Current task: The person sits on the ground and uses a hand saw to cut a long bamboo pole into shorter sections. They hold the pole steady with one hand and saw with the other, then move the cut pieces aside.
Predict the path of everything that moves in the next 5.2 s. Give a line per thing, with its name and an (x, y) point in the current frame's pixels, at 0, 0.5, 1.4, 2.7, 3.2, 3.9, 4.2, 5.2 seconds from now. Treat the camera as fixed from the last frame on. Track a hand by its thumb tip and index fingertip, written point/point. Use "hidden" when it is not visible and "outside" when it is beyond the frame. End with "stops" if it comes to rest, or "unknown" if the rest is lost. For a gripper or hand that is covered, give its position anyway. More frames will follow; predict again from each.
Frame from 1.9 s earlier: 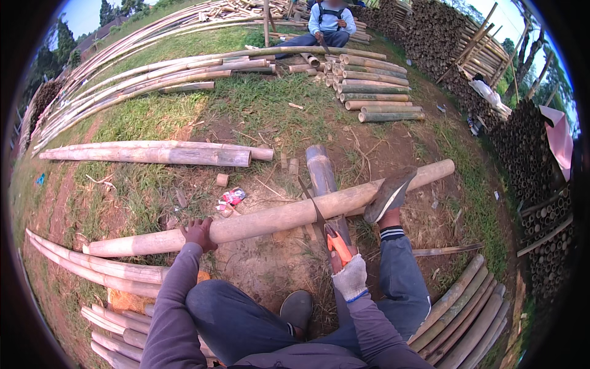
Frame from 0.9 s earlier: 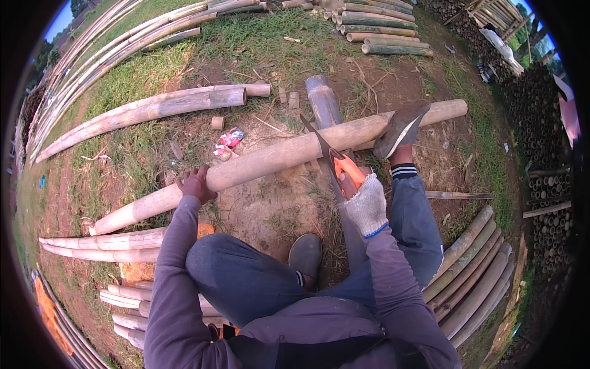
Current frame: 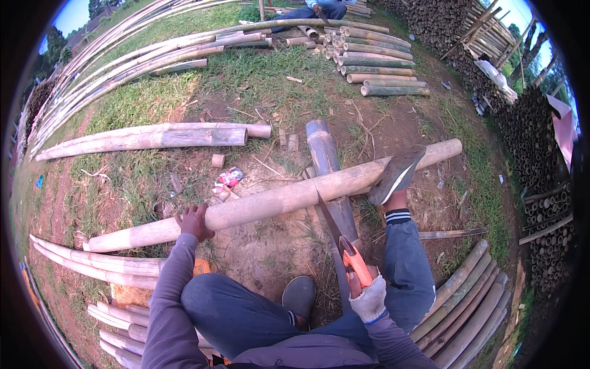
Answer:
hand saw with orange handle: (342, 241) (337, 232) (330, 207) (328, 209) (336, 239) (329, 216) (338, 243) (325, 202)
right hand: (347, 271)/(353, 264) (348, 262)/(353, 257) (335, 231)/(342, 230) (337, 243)/(342, 241) (343, 267)/(349, 260) (336, 244)/(343, 242) (343, 271)/(350, 265) (328, 227)/(336, 225)

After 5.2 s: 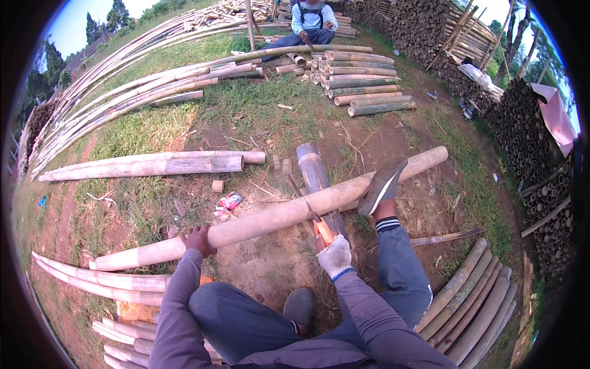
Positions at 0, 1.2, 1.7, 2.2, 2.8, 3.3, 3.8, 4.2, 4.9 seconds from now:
hand saw with orange handle: (314, 217) (342, 260) (324, 237) (317, 220) (321, 235) (314, 216) (313, 213) (328, 254) (317, 226)
right hand: (319, 240)/(327, 238) (350, 284)/(354, 267) (332, 256)/(339, 246) (323, 243)/(329, 234) (328, 258)/(335, 243) (324, 244)/(331, 237) (319, 238)/(326, 230) (336, 278)/(341, 263) (328, 254)/(334, 243)

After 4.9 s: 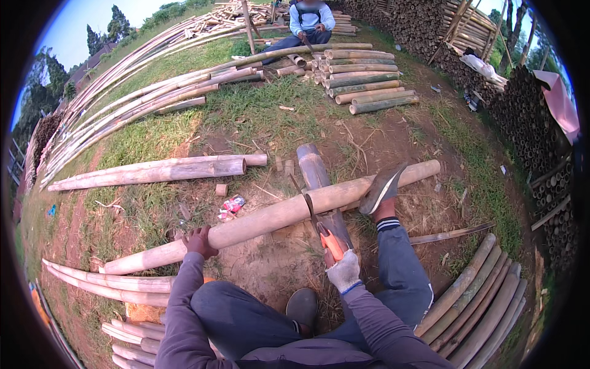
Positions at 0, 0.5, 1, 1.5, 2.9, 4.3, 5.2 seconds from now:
hand saw with orange handle: (319, 226) (324, 237) (322, 236) (320, 228) (314, 246) stops
long thick bamboo pole: (218, 236) (217, 237) (221, 236) (216, 235) (290, 261) stops
short thick bamboo section: hidden hidden hidden (369, 186) (370, 186) (501, 357) outside
left hand: (217, 254)/(209, 229) (215, 255)/(207, 229) (213, 255)/(207, 229) (216, 255)/(210, 229) (228, 266)/(211, 251) (240, 222)/(231, 210) (192, 183)/(185, 174)
right hand: (328, 254)/(334, 243) (331, 261)/(338, 247) (330, 262)/(336, 248) (325, 251)/(332, 238) (358, 186)/(351, 190) outside outside

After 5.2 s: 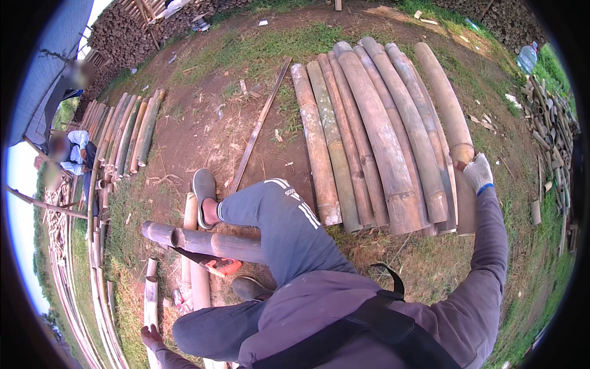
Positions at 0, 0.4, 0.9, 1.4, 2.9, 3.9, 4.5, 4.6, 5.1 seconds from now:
hand saw with orange handle: (207, 261) (207, 261) (207, 261) (207, 261) (207, 261) (215, 262) (187, 251) (189, 224) (287, 135)
long thick bamboo pole: (200, 291) (200, 291) (200, 291) (200, 291) (200, 291) (200, 291) (207, 335) (207, 334) (173, 303)
short thick bamboo section: (456, 129) (373, 122) (324, 139) (323, 142) (289, 132) stops
left hand: (152, 322)/(147, 324) (145, 292)/(137, 290) (182, 312)/(177, 311) (203, 307)/(198, 306) (238, 332)/(234, 334) (222, 313)/(219, 313) (224, 330)/(205, 322) (225, 331)/(206, 323) (190, 304)/(170, 297)
right hand: (458, 165)/(471, 155) (381, 145)/(386, 137) (327, 175)/(352, 159) (334, 178)/(351, 157) (261, 214)/(248, 192) (229, 261)/(233, 254) (215, 251)/(219, 247) (217, 226)/(218, 218) (321, 148)/(327, 141)

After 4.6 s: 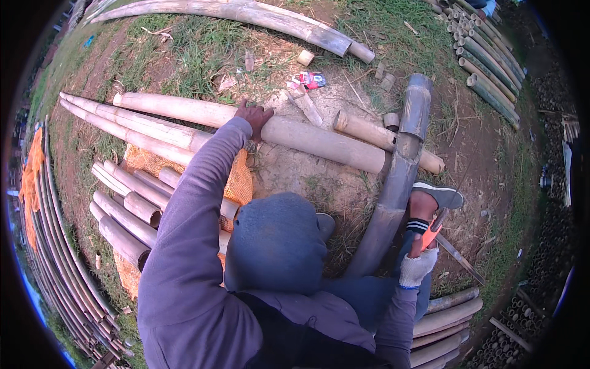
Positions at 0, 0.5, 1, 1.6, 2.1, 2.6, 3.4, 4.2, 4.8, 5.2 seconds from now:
hand saw with orange handle: (441, 216) (440, 285) (437, 265) (450, 263) (447, 262) (448, 262) (446, 273) stops
long thick bamboo pole: (256, 125) (327, 106) (382, 142) (345, 120) (343, 120) (312, 102) (366, 132) (358, 133) (404, 131) (403, 138)
left hand: (255, 142)/(270, 113) (320, 129)/(335, 94) (406, 170)/(415, 139) (349, 178)/(341, 162) (296, 97)/(294, 107) (295, 107)/(299, 92) (287, 119)/(283, 124) (314, 134)/(327, 107) (414, 155)/(434, 132) (412, 159)/(432, 136)
right hand: (419, 237)/(423, 234) (415, 302)/(416, 307) (425, 290)/(416, 289) (427, 268)/(429, 268) (428, 270)/(428, 273) (430, 268)/(430, 273) (423, 234)/(428, 233) (385, 140)/(364, 138) (443, 206)/(444, 210) (425, 221)/(427, 226)

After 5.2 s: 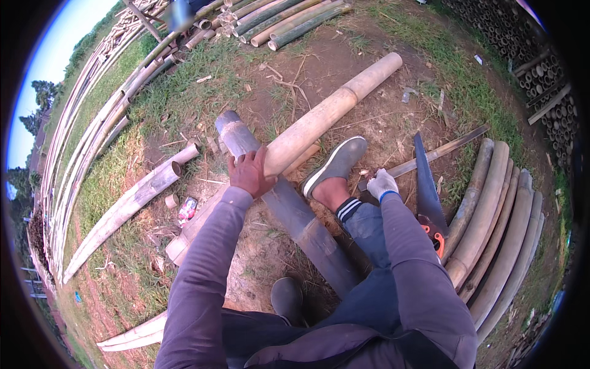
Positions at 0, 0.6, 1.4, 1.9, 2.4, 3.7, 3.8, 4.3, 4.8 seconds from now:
hand saw with orange handle: (428, 198) (428, 198) (428, 198) (428, 198) (428, 198) (428, 198) (428, 198) (428, 198) (412, 184)
long thick bamboo pole: (272, 161) (280, 149) stops
thin flat bamboo measuring strip: (431, 156) (423, 141) (350, 145) (335, 177) (320, 185) (345, 94) (345, 94) (346, 97) (336, 97)
left hand: (273, 181)/(262, 147) (223, 256)/(216, 225) (267, 237)/(270, 221) (266, 235)/(264, 238) (267, 237)/(252, 231) (300, 143)/(285, 131) (301, 143)/(285, 131) (300, 143)/(285, 132) (293, 141)/(280, 130)
right hand: (367, 177)/(377, 174) (363, 158)/(369, 154) (268, 239)/(268, 224) (268, 251)/(271, 242) (328, 238)/(334, 226) (379, 226)/(385, 214) (379, 226)/(386, 214) (379, 227)/(387, 215) (416, 227)/(424, 218)

